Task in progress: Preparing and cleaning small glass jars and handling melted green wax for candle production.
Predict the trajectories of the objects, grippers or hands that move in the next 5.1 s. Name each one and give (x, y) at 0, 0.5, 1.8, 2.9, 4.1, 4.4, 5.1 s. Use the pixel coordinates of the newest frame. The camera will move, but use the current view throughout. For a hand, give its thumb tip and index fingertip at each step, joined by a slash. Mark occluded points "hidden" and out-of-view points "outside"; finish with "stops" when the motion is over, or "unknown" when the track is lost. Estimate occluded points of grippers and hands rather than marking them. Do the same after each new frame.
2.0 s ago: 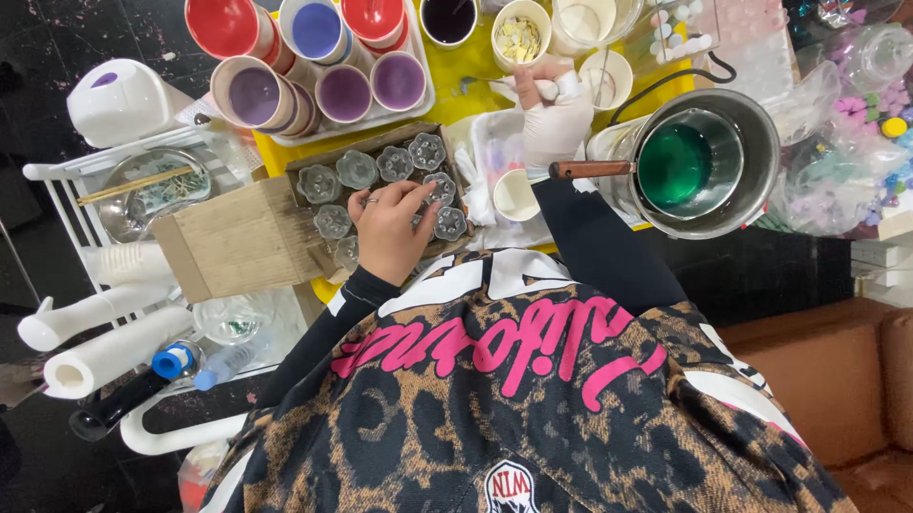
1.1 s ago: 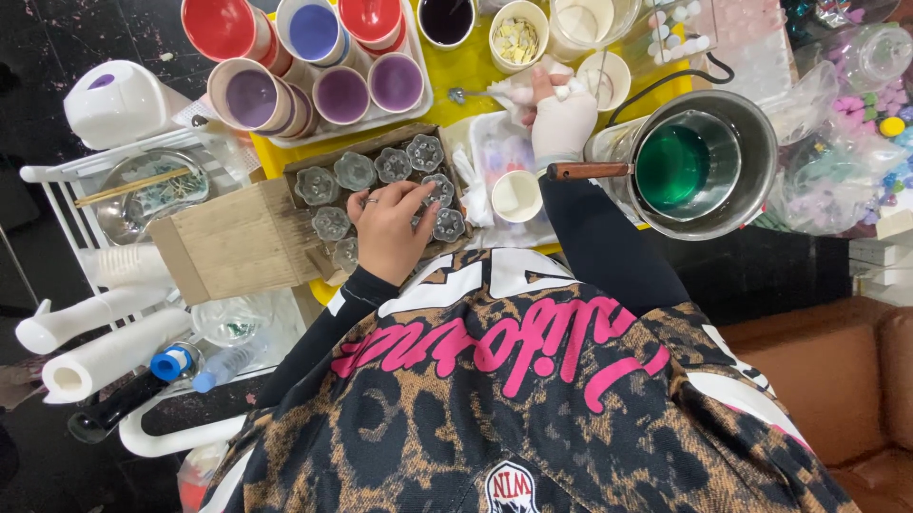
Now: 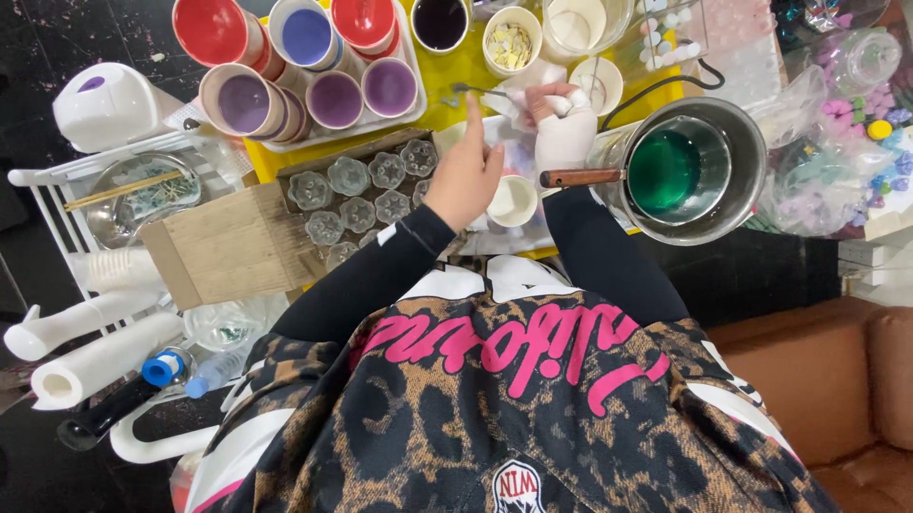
small metal spoon with white wrapped handle: (514, 97) (516, 124) (494, 121) (493, 118) (498, 127) (494, 128) (444, 160)
left hand: (501, 153)/(466, 96) (496, 137)/(444, 98) (477, 154)/(429, 126) (478, 155)/(432, 128) (457, 163)/(424, 85) (452, 166)/(416, 94) (387, 199)/(357, 165)
right hand: (532, 88)/(538, 91) (528, 117)/(538, 112) (511, 125)/(513, 116) (511, 128)/(512, 121) (529, 120)/(532, 121) (528, 124)/(531, 124) (479, 156)/(479, 148)

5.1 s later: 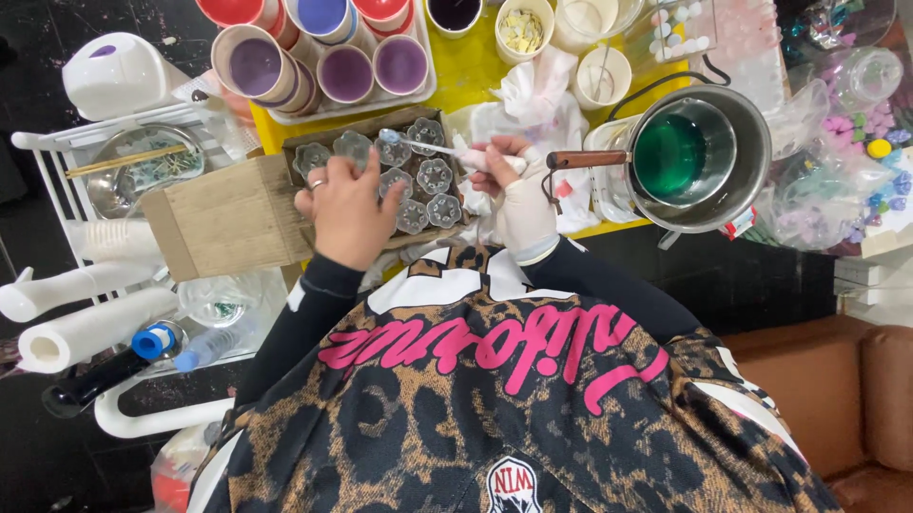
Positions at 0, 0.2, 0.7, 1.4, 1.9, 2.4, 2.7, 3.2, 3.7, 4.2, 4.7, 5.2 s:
small metal spoon with white wrapped handle: (459, 152) (439, 161) (593, 151) (654, 208) (659, 168) (436, 171) (448, 120) (477, 78) (465, 73) (474, 79) (469, 76) (472, 66)
left hand: (401, 189)/(373, 153) (361, 178)/(353, 150) (397, 172)/(409, 147) (513, 174)/(518, 90) (461, 150)/(453, 94) (335, 152)/(314, 117) (340, 166)/(321, 132) (350, 167)/(331, 132) stops
right hand: (495, 150)/(495, 142) (485, 164)/(480, 154) (639, 173)/(657, 168) (662, 233)/(692, 250) (695, 196)/(721, 186) (451, 211)/(432, 204) (448, 132)/(443, 117) (493, 77)/(504, 68) (481, 65)/(491, 61) (507, 62)/(513, 67) (496, 52)/(505, 53) (502, 56)/(504, 59)

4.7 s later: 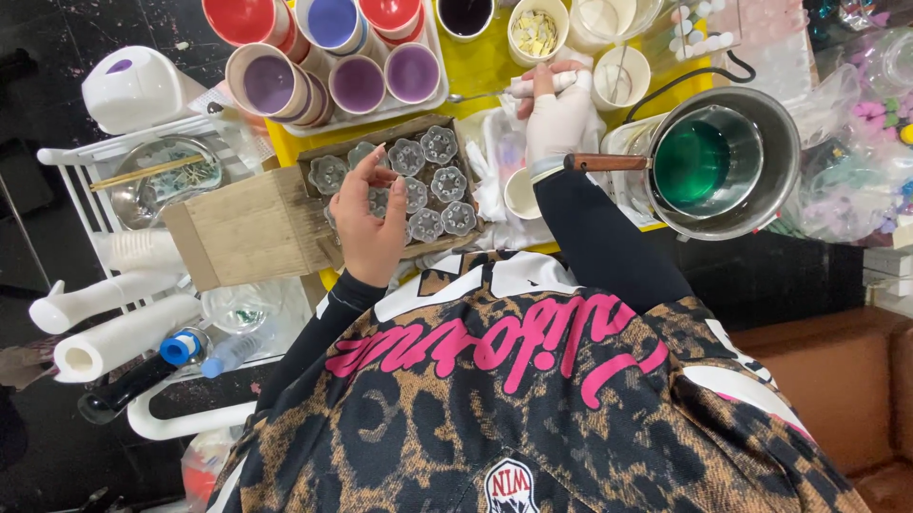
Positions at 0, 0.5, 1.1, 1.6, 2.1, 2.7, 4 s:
small metal spoon with white wrapped handle: (514, 90) (518, 80) (499, 97) (503, 101) (502, 121) (501, 122) (488, 110)
left hand: (402, 186)/(380, 149) (402, 188)/(381, 152) (405, 185)/(385, 149) (405, 185)/(385, 149) (405, 185)/(385, 149) (406, 186)/(386, 150) (411, 190)/(398, 160)
right hand: (543, 65)/(551, 66) (549, 70)/(551, 72) (507, 113)/(514, 108) (516, 117)/(523, 112) (511, 132)/(514, 127) (514, 134)/(512, 131) (502, 122)/(506, 118)

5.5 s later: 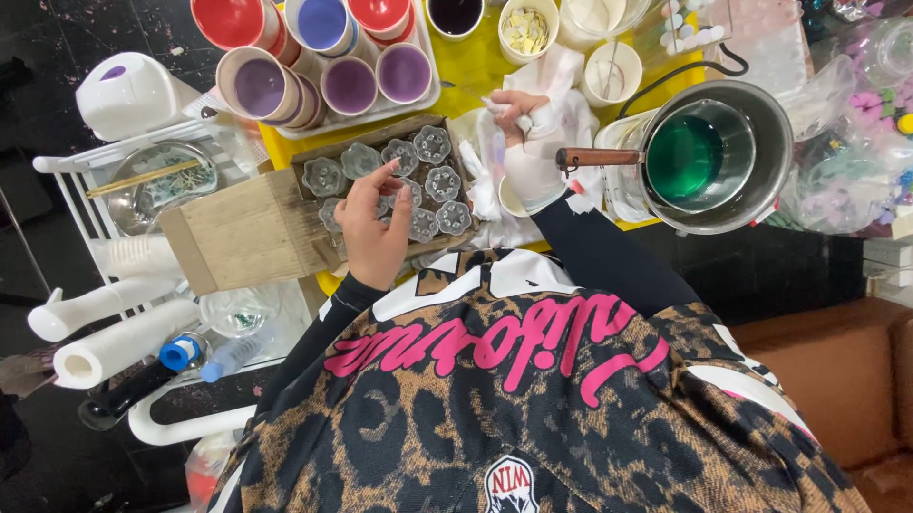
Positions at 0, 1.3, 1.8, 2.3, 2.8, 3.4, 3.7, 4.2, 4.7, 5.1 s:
small metal spoon with white wrapped handle: (491, 104) (497, 99) (498, 101) (517, 90) (525, 93) (486, 174) (481, 195) (725, 199) (694, 173) (709, 185)
left hand: (406, 195)/(395, 165) (407, 195)/(394, 166) (407, 195)/(396, 166) (411, 197)/(399, 168) (409, 197)/(397, 168) (382, 194)/(376, 166) (370, 201)/(366, 171) (443, 217)/(438, 178) (595, 239)/(592, 168) (619, 246)/(610, 178)
right hand: (505, 121)/(510, 115) (513, 106)/(521, 105) (515, 108)/(525, 106) (532, 90)/(540, 93) (559, 82)/(567, 83) (531, 168)/(519, 162) (543, 194)/(521, 184) (762, 213)/(802, 233) (709, 190)/(736, 195) (719, 200)/(740, 197)

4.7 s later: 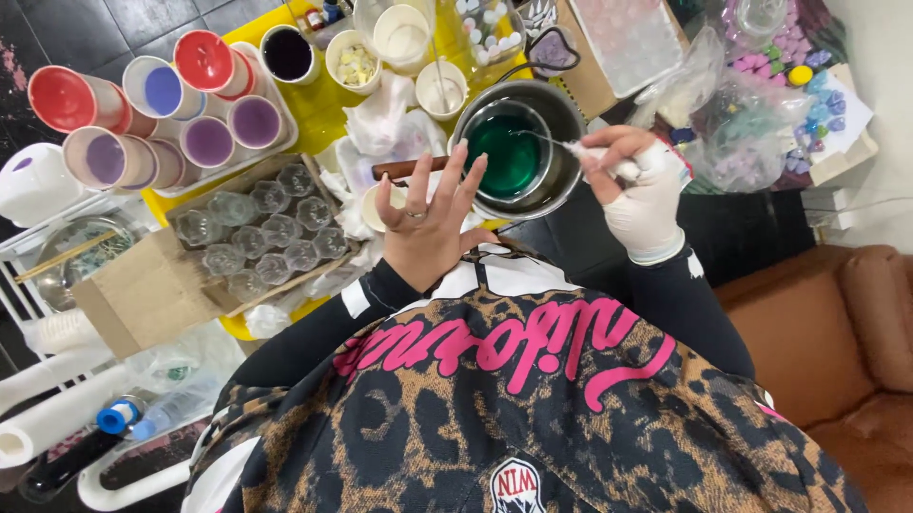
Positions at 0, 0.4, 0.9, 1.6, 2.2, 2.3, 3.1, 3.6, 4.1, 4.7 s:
small metal spoon with white wrapped handle: (571, 148) (585, 156) (599, 160) (605, 159) (604, 162) (603, 162) (573, 172) (568, 172) (566, 173) (561, 179)
small steel wax pot with wooden handle: (506, 150) (506, 150) (506, 150) (591, 192) (590, 186) (591, 185) (580, 177) (569, 175) (556, 167) (556, 167)
left hand: (501, 223)/(479, 158) (523, 225)/(497, 165) (528, 237)/(503, 179) (532, 247)/(494, 200) (532, 224)/(503, 159) (532, 224)/(504, 160) (531, 223)/(496, 158) (529, 223)/(499, 156) (533, 232)/(483, 172) (429, 223)/(500, 190)
right hand: (587, 161)/(609, 162) (597, 168)/(612, 163) (613, 171)/(629, 166) (618, 169)/(631, 164) (616, 172)/(630, 166) (616, 173)/(630, 167) (591, 181)/(600, 173) (584, 181)/(594, 173) (583, 179)/(592, 173) (578, 186)/(587, 179)

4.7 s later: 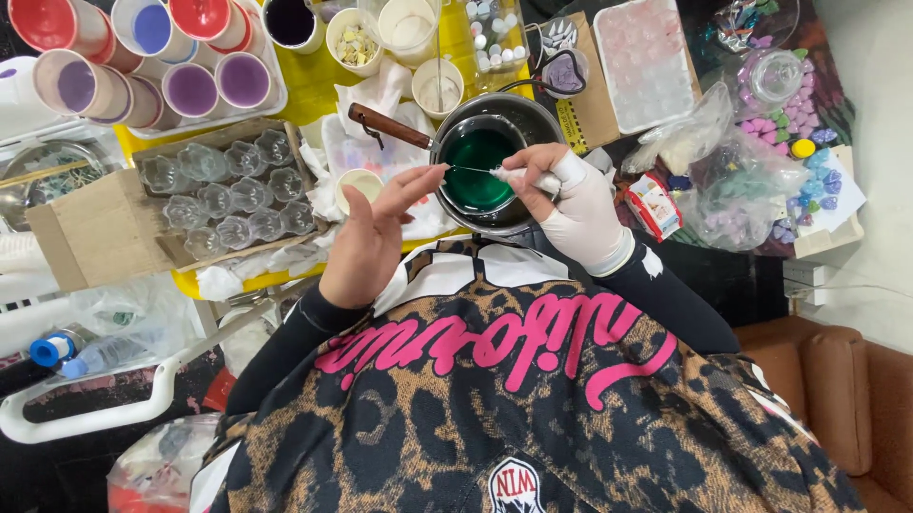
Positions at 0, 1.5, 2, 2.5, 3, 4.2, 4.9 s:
small metal spoon with white wrapped handle: (501, 174) (525, 151) (527, 152) (533, 154) (513, 174) (531, 166) (529, 151)
left hand: (351, 188)/(437, 173) (336, 251)/(314, 238) (346, 249)/(322, 239) (331, 241)/(325, 236) (336, 245)/(321, 252) (331, 250)/(313, 241) (392, 115)/(394, 77)
right hand: (516, 184)/(526, 179) (540, 164)/(544, 156) (543, 169)/(547, 162) (553, 171)/(558, 168) (529, 192)/(540, 189) (538, 186)/(553, 178) (552, 149)/(561, 141)

